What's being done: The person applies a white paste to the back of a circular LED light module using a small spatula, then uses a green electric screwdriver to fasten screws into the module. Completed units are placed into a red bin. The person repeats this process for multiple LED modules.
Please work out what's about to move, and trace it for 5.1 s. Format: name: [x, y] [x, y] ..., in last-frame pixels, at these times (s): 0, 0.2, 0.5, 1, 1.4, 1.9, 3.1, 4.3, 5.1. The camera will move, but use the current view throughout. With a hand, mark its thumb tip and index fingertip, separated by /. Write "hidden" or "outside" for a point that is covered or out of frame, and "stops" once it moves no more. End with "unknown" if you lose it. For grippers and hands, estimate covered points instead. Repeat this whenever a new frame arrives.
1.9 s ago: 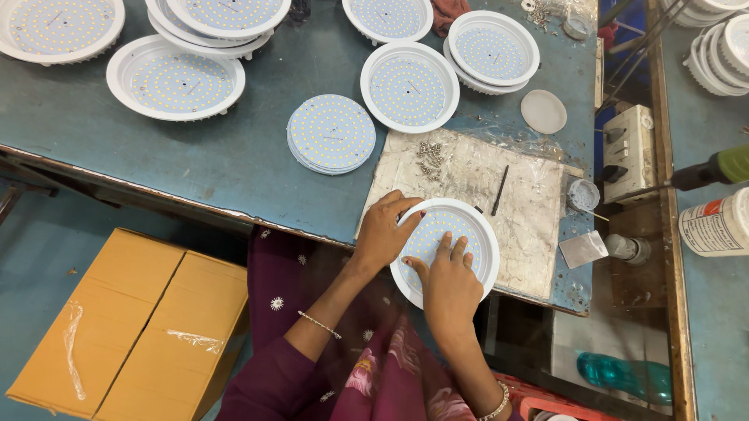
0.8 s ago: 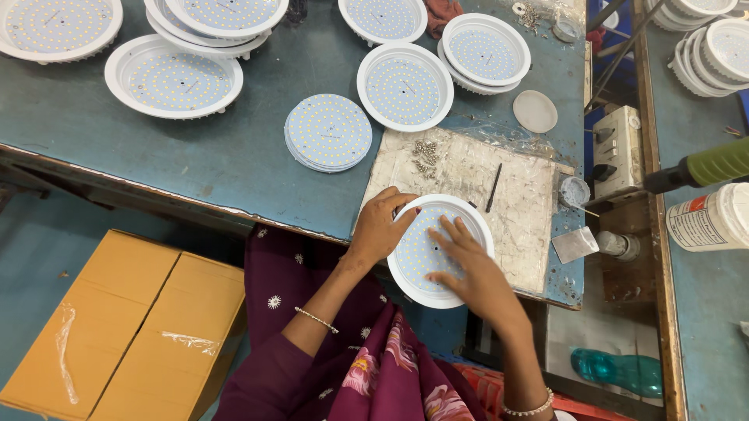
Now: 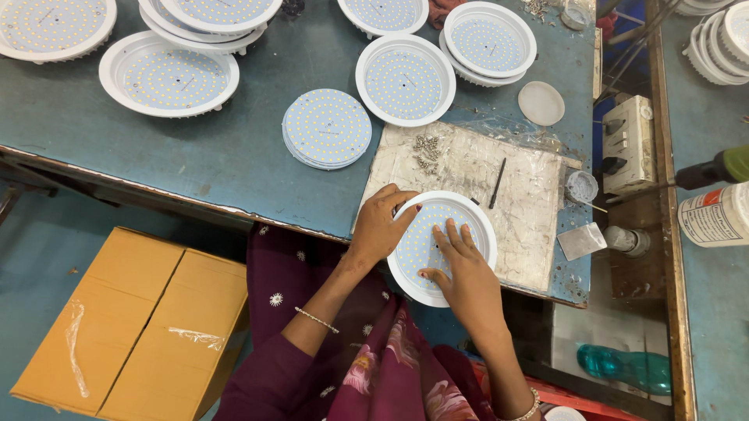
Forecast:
left hand: [417, 208]/[418, 194] [417, 207]/[418, 194] [426, 227]/[423, 177] [423, 246]/[428, 185] [425, 239]/[429, 184] [440, 253]/[450, 203] [422, 286]/[466, 238] [408, 276]/[467, 254] [410, 274]/[468, 250]
right hand: [421, 274]/[437, 228] [424, 272]/[439, 230] [470, 240]/[488, 213] [461, 253]/[480, 221] [459, 261]/[479, 214] [483, 233]/[476, 222] [479, 238]/[473, 229] stops

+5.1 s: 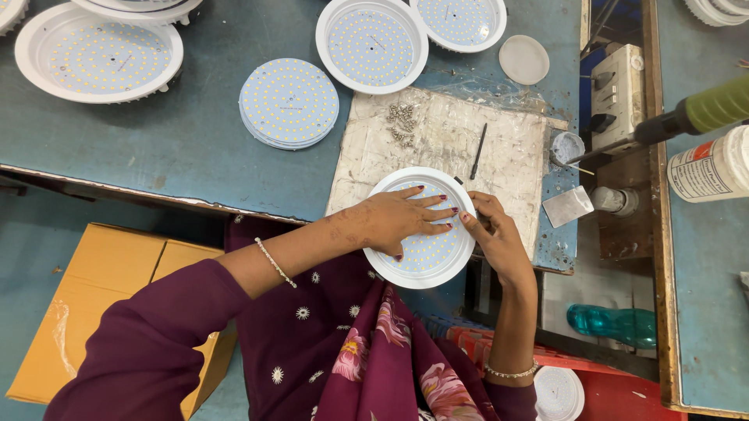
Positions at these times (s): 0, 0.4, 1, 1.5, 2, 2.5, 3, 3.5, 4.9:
green electric screwdriver: [706, 110] [706, 110] [706, 110] outside hidden [740, 258] [697, 255] [626, 331] [604, 334]
small metal screw: hidden hidden hidden [445, 207] [454, 232] [452, 238] [442, 244] [420, 273] [411, 272]
left hand: [391, 260]/[450, 232] [423, 230]/[457, 202] [403, 150]/[401, 146] [443, 211]/[438, 199] [458, 241]/[454, 213] [451, 244]/[446, 218] [438, 250]/[444, 220] [406, 263]/[434, 208] [405, 263]/[434, 207]
right hand: [462, 215]/[456, 208] [462, 214]/[456, 205] [552, 203]/[555, 185] outside outside/[618, 161] outside/[610, 186] outside/[590, 195] [662, 348]/[537, 263] [614, 338]/[505, 262]

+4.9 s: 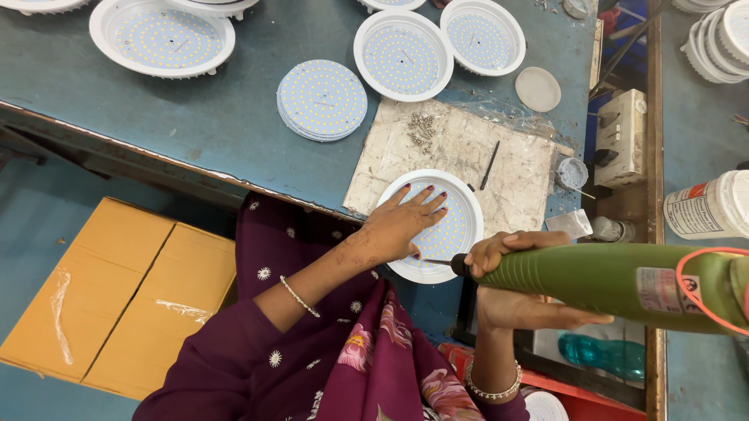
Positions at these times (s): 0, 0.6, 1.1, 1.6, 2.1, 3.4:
green electric screwdriver: [609, 281] [604, 274] [604, 261] [605, 257] [698, 198] [709, 214]
left hand: [412, 260]/[445, 211] [413, 259]/[445, 209] [413, 260]/[446, 209] [414, 258]/[446, 207] [410, 150]/[411, 139] [408, 128]/[412, 129]
right hand: [608, 331]/[512, 259] [592, 320]/[505, 247] [594, 313]/[511, 240] [603, 307]/[514, 235] outside/[671, 179] outside/[661, 219]

